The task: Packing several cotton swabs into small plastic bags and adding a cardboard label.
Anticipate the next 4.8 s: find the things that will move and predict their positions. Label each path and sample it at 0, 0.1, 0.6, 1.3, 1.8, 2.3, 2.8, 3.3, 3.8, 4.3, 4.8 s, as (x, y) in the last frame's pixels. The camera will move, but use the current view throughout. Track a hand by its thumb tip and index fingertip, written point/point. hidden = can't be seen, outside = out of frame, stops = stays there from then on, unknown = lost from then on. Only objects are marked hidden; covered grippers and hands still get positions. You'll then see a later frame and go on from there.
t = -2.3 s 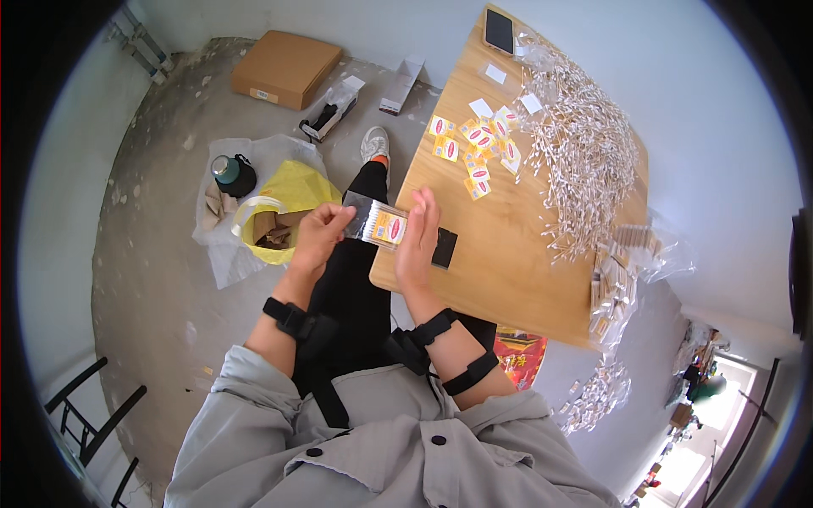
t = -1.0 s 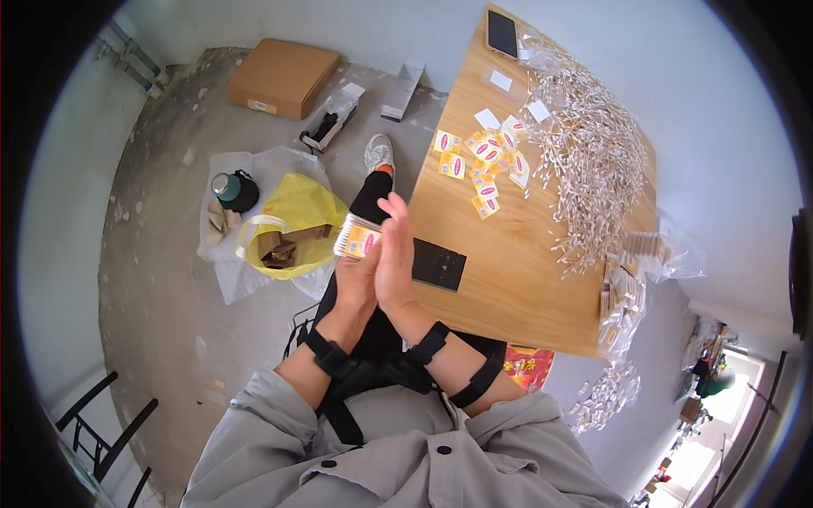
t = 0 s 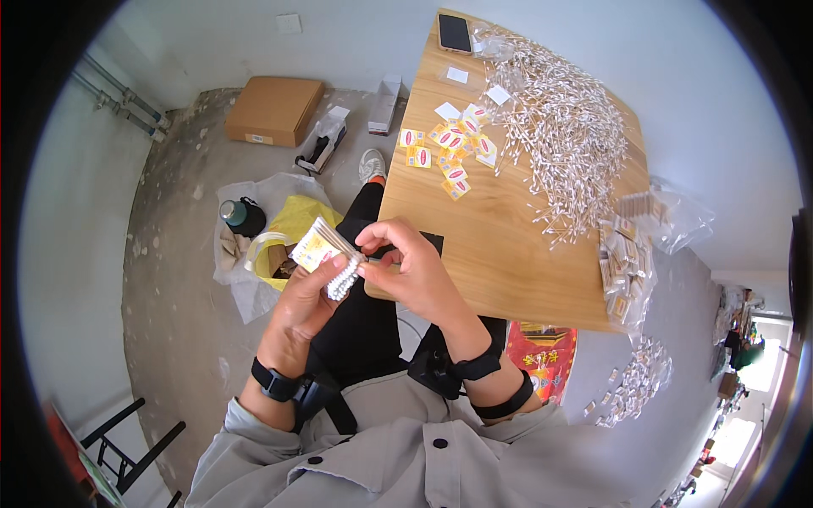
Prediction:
small labeled plastic bag of cotton swabs: (327, 255) (329, 258) (323, 258) (319, 260) (316, 259) (314, 257) (393, 258) (438, 264) (432, 267) stops
left hand: (339, 258)/(344, 245) (340, 261)/(347, 247) (334, 262)/(338, 246) (331, 258)/(337, 245) (322, 253)/(329, 242) (319, 244)/(323, 233) (385, 286)/(384, 267) (423, 270)/(426, 256) (412, 265)/(416, 257) (416, 269)/(418, 263) (428, 275)/(427, 268)
right hand: (364, 264)/(365, 245) (362, 274)/(361, 251) (359, 269)/(362, 249) (358, 263)/(358, 254) (357, 268)/(361, 259) (344, 293)/(354, 284) (423, 247)/(422, 242) (455, 268)/(455, 261) (454, 270)/(457, 265) (450, 270)/(451, 265) (439, 274)/(441, 267)

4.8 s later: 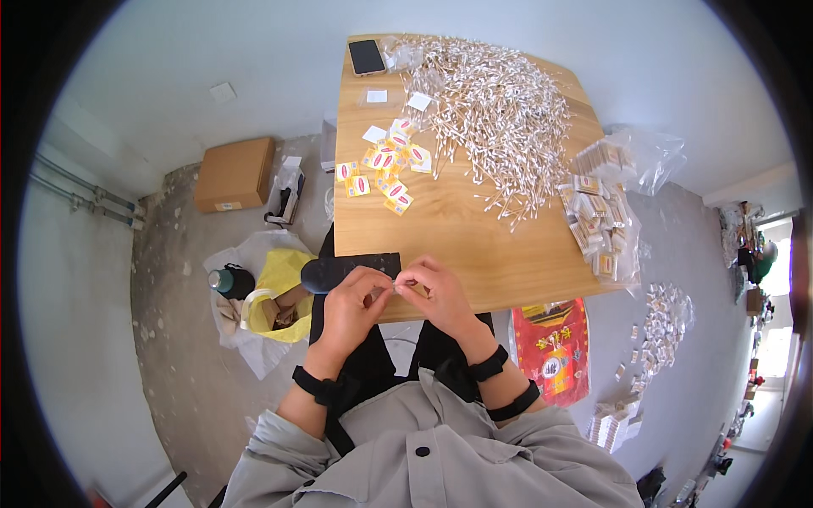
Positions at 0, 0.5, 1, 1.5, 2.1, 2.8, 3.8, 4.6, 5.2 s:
small labeled plastic bag of cotton swabs: (391, 288) (388, 288) (389, 289) (385, 290) (387, 284) (378, 284) (382, 291) (388, 291) (366, 289)
left hand: (389, 293)/(387, 286) (388, 283)/(384, 278) (381, 279)/(379, 285) (387, 293)/(384, 283) (382, 280)/(377, 283) (389, 294)/(380, 278) (388, 298)/(388, 283) (389, 302)/(385, 284) (367, 298)/(365, 280)
right hand: (400, 288)/(400, 282) (394, 282)/(391, 278) (396, 276)/(386, 284) (400, 271)/(385, 280) (400, 266)/(384, 278) (397, 260)/(384, 279) (397, 296)/(391, 278) (395, 294)/(391, 282) (385, 290)/(385, 283)

